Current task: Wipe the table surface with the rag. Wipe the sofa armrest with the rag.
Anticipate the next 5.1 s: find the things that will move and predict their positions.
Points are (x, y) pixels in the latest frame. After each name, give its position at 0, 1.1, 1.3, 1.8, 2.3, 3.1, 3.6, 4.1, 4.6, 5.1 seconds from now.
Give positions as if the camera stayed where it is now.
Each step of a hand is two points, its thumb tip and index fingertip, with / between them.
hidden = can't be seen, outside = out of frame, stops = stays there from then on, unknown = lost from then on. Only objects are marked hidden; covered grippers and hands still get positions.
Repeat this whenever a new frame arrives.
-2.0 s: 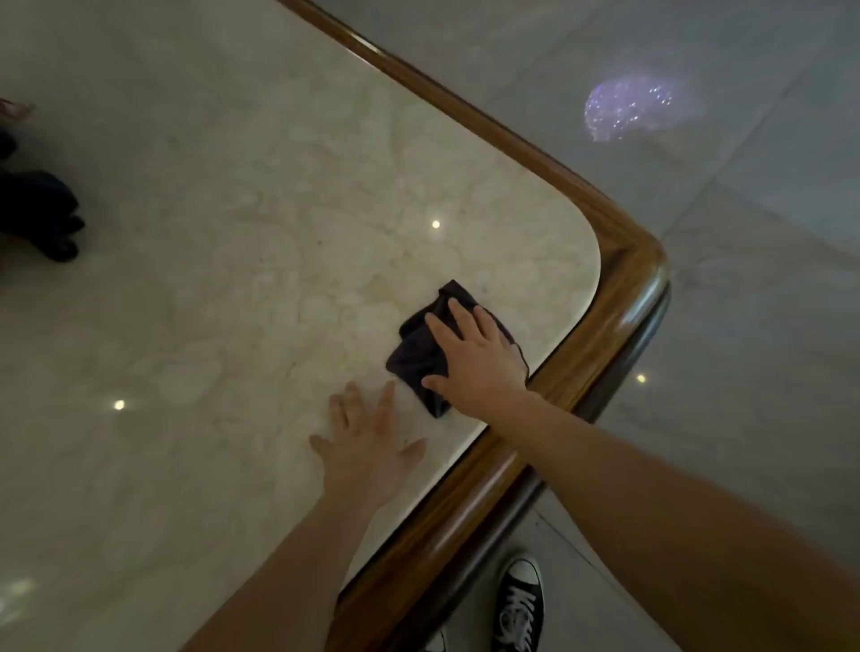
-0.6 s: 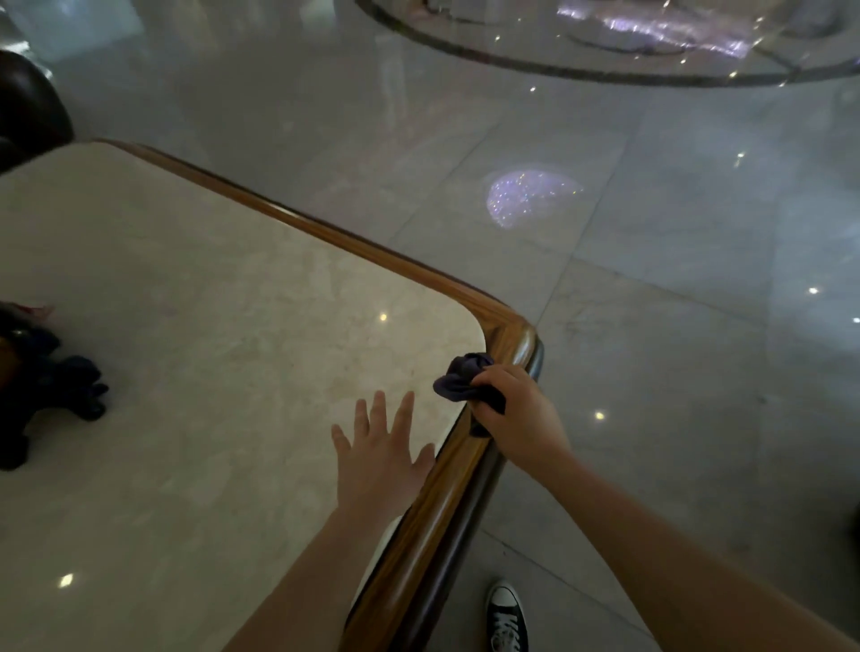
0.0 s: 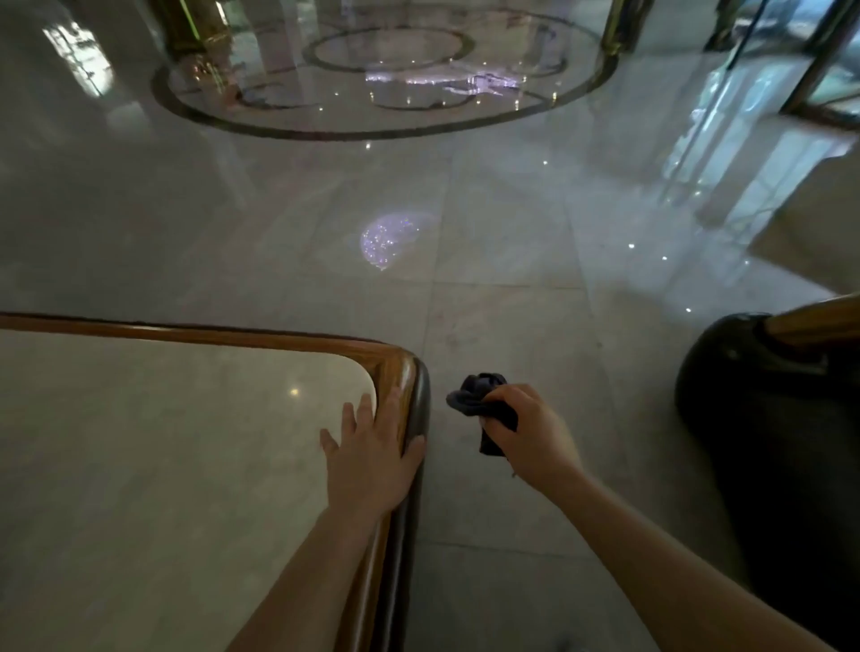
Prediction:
dark navy rag: (484, 403) outside outside outside outside outside outside outside outside outside
left hand: (418, 430)/(389, 384) (765, 374)/(730, 322) (802, 357)/(776, 308) (833, 296)/(811, 267) outside/(850, 258) (852, 293)/(847, 278) outside outside (855, 283)/outside outside
right hand: (483, 417)/(483, 404) outside outside outside outside outside outside outside (842, 313)/(846, 299) outside

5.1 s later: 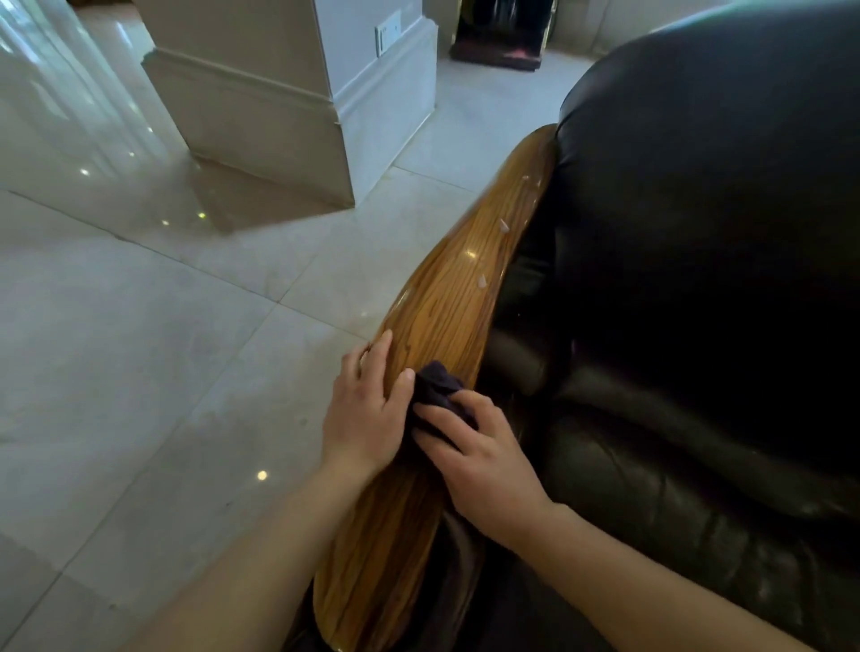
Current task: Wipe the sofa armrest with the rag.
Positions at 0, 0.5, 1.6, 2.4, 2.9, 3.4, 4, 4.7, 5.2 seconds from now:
dark navy rag: (439, 397) (466, 313) (451, 309) (448, 300) (460, 323) (491, 270) (487, 230) (539, 155) (500, 173)
left hand: (405, 367)/(388, 328) (407, 351)/(393, 314) (419, 367)/(409, 324) (416, 365)/(406, 329) (415, 365)/(412, 324) (450, 276)/(431, 249) (445, 267)/(435, 250) (466, 280)/(442, 242) (464, 276)/(445, 240)
right hand: (432, 454)/(414, 432) (457, 344)/(450, 327) (450, 353)/(428, 312) (429, 343)/(414, 304) (454, 366)/(430, 333) (464, 301)/(463, 270) (475, 257)/(472, 220) (533, 149)/(544, 129) (474, 184)/(480, 167)

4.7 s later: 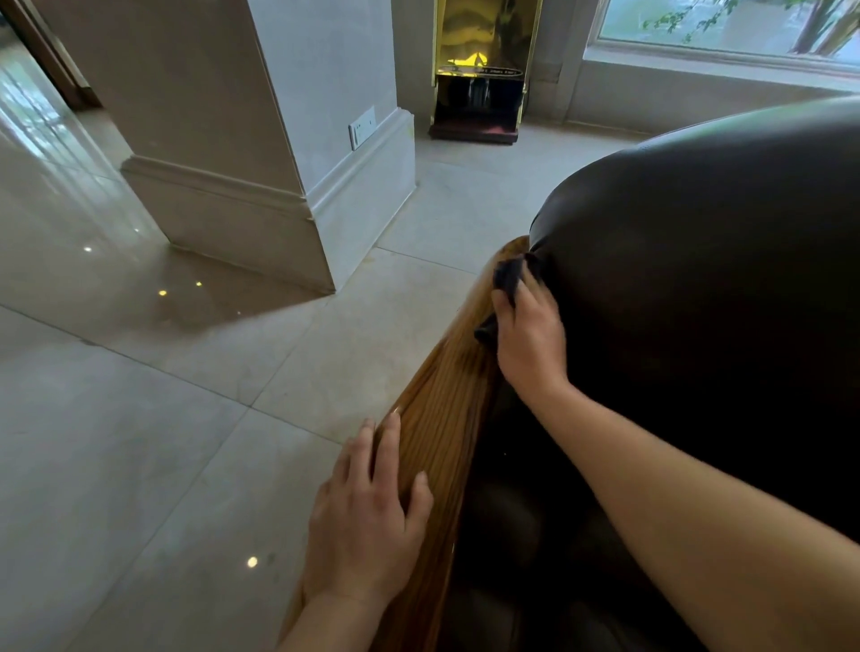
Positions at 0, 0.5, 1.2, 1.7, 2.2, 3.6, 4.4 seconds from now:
dark navy rag: (508, 294) (465, 310) (455, 326) (436, 371) (387, 530) outside outside
left hand: (424, 475)/(395, 416) (419, 473)/(398, 415) (412, 470)/(395, 414) (386, 475)/(380, 424) outside/(313, 588) outside outside
right hand: (500, 291)/(511, 263) (434, 329)/(443, 300) (430, 343)/(431, 335) (401, 391)/(404, 370) (354, 586)/(369, 507) outside outside

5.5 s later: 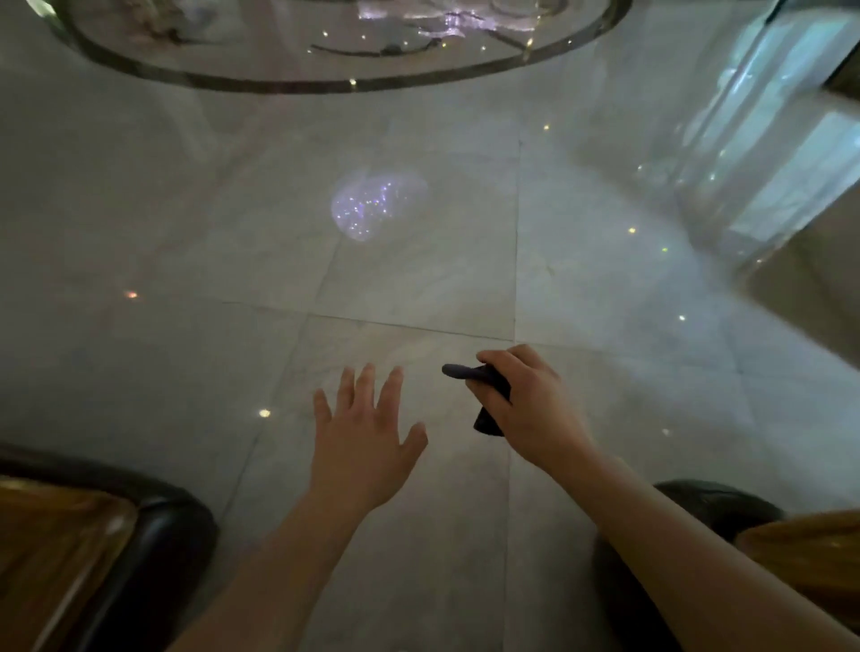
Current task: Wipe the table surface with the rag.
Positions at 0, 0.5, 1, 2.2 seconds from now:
dark navy rag: (486, 390) (301, 432) outside outside
left hand: (419, 420)/(393, 364) (247, 498)/(198, 443) outside outside
right hand: (473, 376)/(478, 355) (276, 426)/(286, 397) outside outside

